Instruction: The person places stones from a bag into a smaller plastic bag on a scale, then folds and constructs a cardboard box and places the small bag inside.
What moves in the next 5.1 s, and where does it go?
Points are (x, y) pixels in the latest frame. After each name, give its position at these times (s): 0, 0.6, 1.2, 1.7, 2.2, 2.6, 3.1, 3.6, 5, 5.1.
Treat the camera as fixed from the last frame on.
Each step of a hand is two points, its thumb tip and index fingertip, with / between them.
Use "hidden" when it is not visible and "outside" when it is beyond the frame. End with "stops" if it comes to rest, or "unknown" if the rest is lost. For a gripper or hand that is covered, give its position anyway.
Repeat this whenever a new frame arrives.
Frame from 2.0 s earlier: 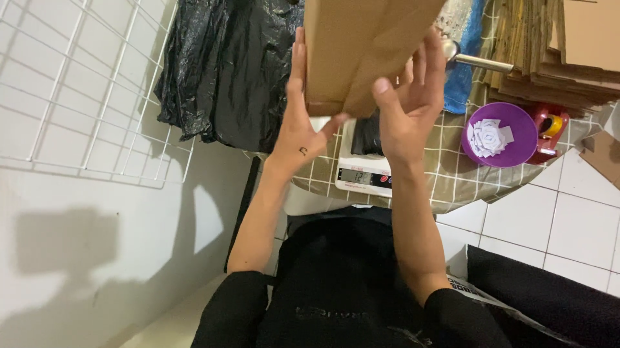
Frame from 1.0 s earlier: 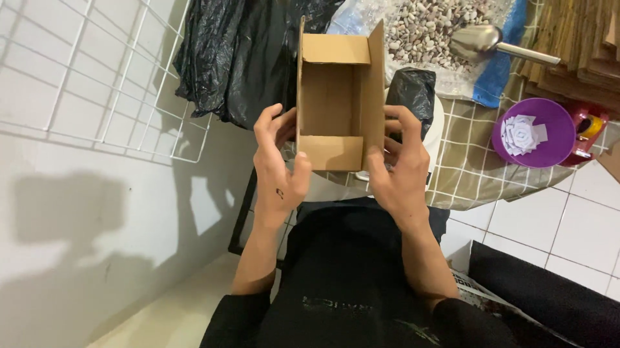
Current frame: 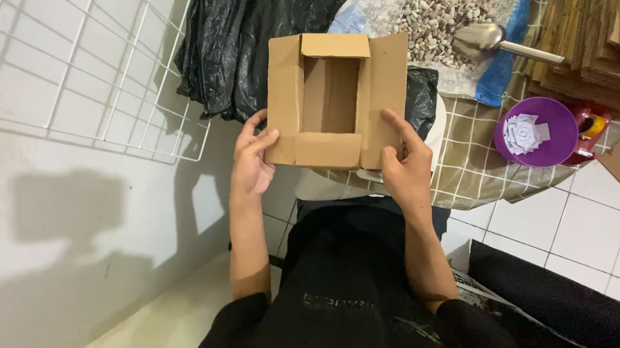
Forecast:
left hand: (273, 132)/(264, 112) (286, 85)/(263, 72) (295, 81)/(296, 72) (296, 68)/(300, 65) (290, 50)/(297, 46) (291, 56)/(287, 53) (294, 61)/(272, 43) (370, 177)/(353, 103) (347, 179)/(351, 104) (347, 179)/(351, 104)
right hand: (393, 156)/(384, 112) (394, 154)/(376, 113) (383, 149)/(367, 112) (388, 149)/(363, 115) (380, 136)/(369, 114) (373, 133)/(374, 99) (376, 130)/(382, 84) (373, 108)/(371, 110) (367, 101)/(379, 79) (367, 101)/(381, 79)

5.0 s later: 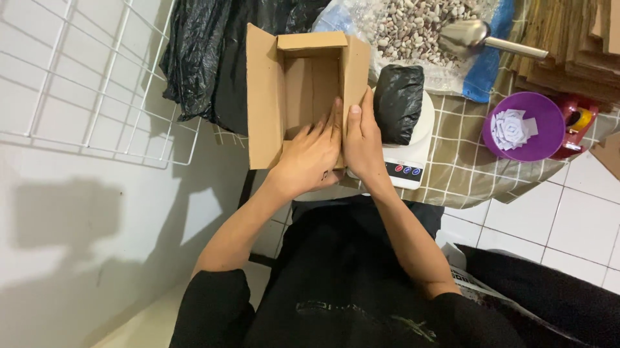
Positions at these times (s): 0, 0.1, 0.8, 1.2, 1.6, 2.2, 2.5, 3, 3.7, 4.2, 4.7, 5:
left hand: (338, 178)/(339, 102) (338, 178)/(339, 103) (359, 154)/(339, 101) (355, 148)/(343, 117) (355, 146)/(342, 130) (353, 145)/(340, 99) (352, 145)/(342, 103) (348, 132)/(339, 107) (259, 61)/(270, 66) (259, 63)/(265, 70) (256, 66)/(264, 75) (262, 98)/(255, 124)
right hand: (354, 99)/(366, 76) (354, 99)/(368, 77) (348, 76)/(361, 97) (345, 56)/(345, 69) (337, 44)/(340, 73) (342, 40)/(341, 60) (342, 43)/(333, 56) (329, 46)/(351, 18) (271, 94)/(274, 73) (268, 90)/(273, 91) (271, 92)/(271, 79) (270, 103)/(275, 67)

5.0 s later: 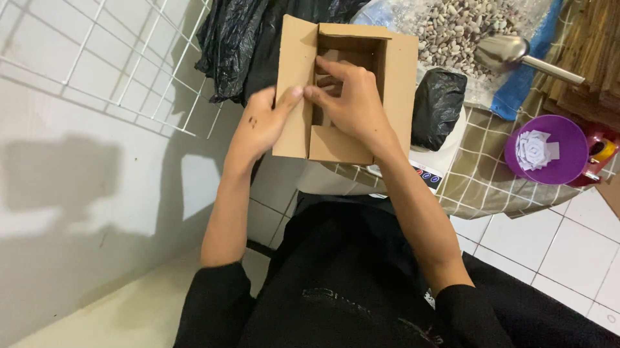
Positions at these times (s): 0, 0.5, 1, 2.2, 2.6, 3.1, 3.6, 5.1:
brown cardboard box: (347, 92) (345, 92) (343, 91) (346, 90) (344, 91) (346, 90) (384, 86) (351, 91)
small black plastic packet: (438, 108) (438, 108) (438, 108) (438, 108) (438, 108) (438, 108) hidden (414, 75)
left hand: (299, 86)/(286, 111) (286, 97)/(291, 120) (284, 94)/(295, 109) (312, 97)/(303, 107) (313, 99)/(308, 100) (316, 103)/(313, 93) (387, 107)/(372, 76) (359, 154)/(364, 160)
right hand: (305, 92)/(315, 57) (319, 121)/(311, 79) (310, 120)/(315, 77) (316, 103)/(310, 93) (315, 104)/(311, 91) (312, 104)/(305, 94) (422, 62)/(425, 46) (420, 68)/(441, 38)

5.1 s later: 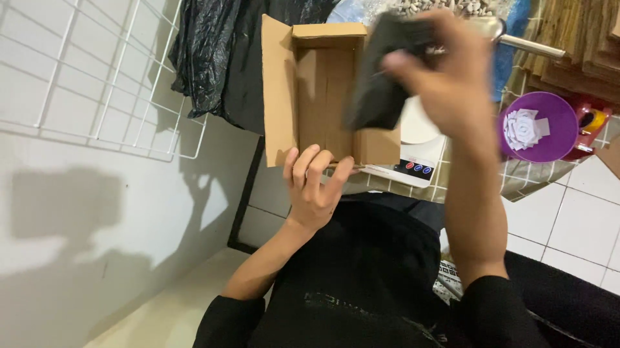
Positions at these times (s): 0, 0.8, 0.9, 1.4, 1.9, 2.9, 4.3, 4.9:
small black plastic packet: (386, 72) (321, 102) (320, 102) stops
small white paper label: hidden hidden hidden hidden hidden (540, 125) (317, 98) (316, 97)
left hand: (342, 158)/(348, 163) (334, 155)/(347, 162) (336, 157)/(346, 162) (374, 179)/(351, 157) (494, 212)/(503, 201) (529, 167)/(521, 148) (282, 118)/(281, 92) (319, 144)/(302, 128)
right hand: (391, 64)/(407, 33) (317, 95)/(327, 57) (317, 95)/(324, 62) (323, 125)/(314, 79) (544, 134)/(546, 122) (559, 124)/(555, 120) (334, 102)/(325, 108) (374, 101)/(391, 55)

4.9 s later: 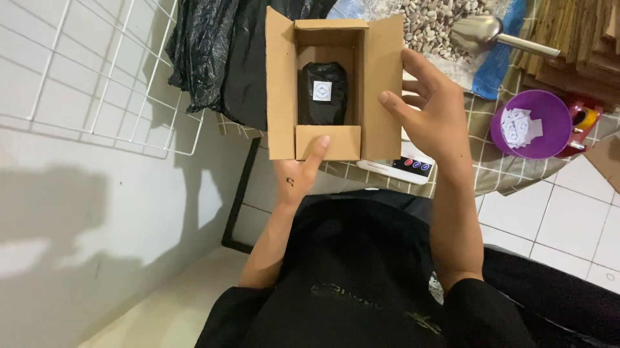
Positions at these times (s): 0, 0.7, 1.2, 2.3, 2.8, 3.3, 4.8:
brown cardboard box: (330, 89) (325, 87) (320, 85) (315, 90) (322, 88) (318, 87) (349, 76)
small black plastic packet: (323, 96) (342, 98) (342, 98) (342, 98) (342, 98) (326, 91) (354, 100)
left hand: (325, 139)/(307, 122) (301, 135)/(260, 74) outside (330, 70)/(332, 44) (341, 169)/(269, 131) (332, 164)/(279, 133) (313, 45)/(270, 7)
right hand: (382, 95)/(400, 48) (334, 138)/(349, 49) (346, 131)/(335, 57) (352, 43)/(346, 18) (360, 38)/(359, 24) (370, 30)/(372, 11) (332, 152)/(350, 130)

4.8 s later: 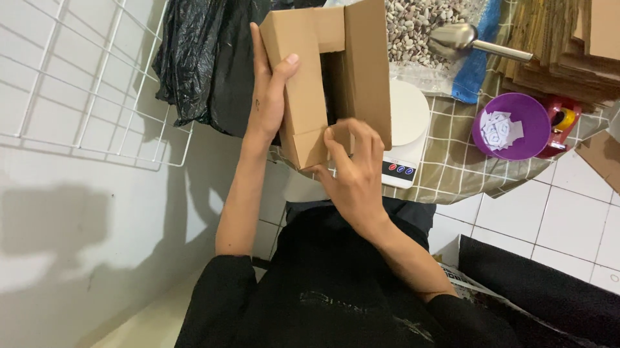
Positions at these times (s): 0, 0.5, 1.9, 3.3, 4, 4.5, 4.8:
small black plastic packet: (330, 108) (320, 92) stops
left hand: (289, 57)/(250, 23) (302, 72)/(267, 47) (313, 54)/(268, 70) (277, 20)/(263, 49) (292, 76)/(273, 117) (284, 89)/(269, 135) (282, 93)/(269, 136)
right hand: (315, 159)/(329, 136) (295, 151)/(317, 127) (294, 151)/(311, 105) (291, 146)/(310, 104) (292, 154)/(310, 114) stops

